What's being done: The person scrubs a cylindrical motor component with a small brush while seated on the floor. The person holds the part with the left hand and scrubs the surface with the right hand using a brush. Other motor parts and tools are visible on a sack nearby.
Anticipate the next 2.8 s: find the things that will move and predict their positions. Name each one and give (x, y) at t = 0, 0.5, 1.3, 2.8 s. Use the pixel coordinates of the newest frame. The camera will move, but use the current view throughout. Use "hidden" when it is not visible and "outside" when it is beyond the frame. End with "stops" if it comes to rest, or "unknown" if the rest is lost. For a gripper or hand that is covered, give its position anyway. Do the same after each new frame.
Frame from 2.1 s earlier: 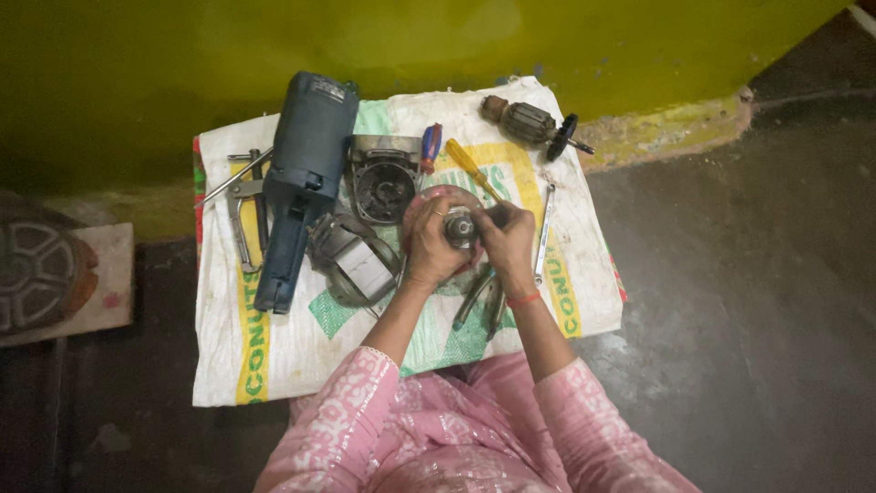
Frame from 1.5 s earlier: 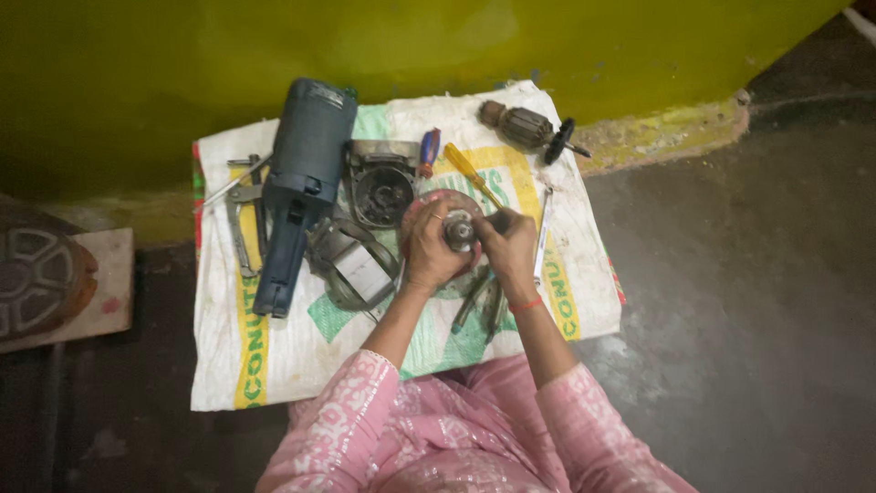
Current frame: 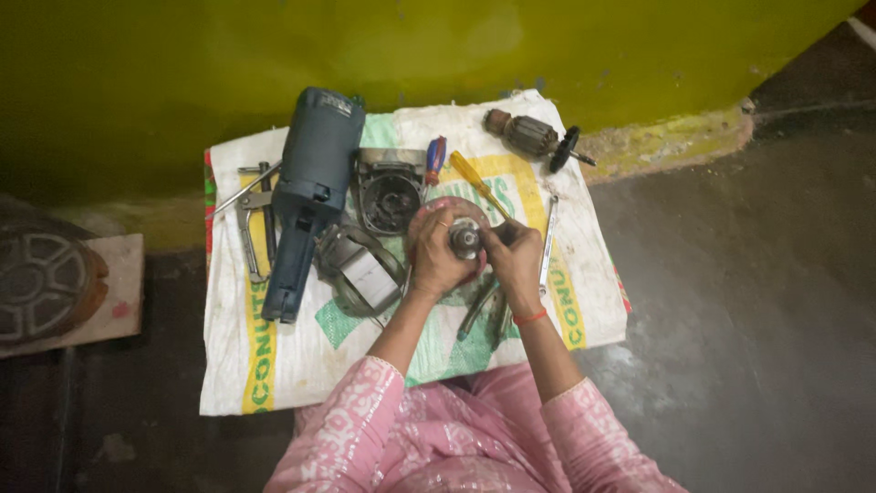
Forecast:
small dark brush: (502, 234) (508, 224) (489, 220) (494, 227)

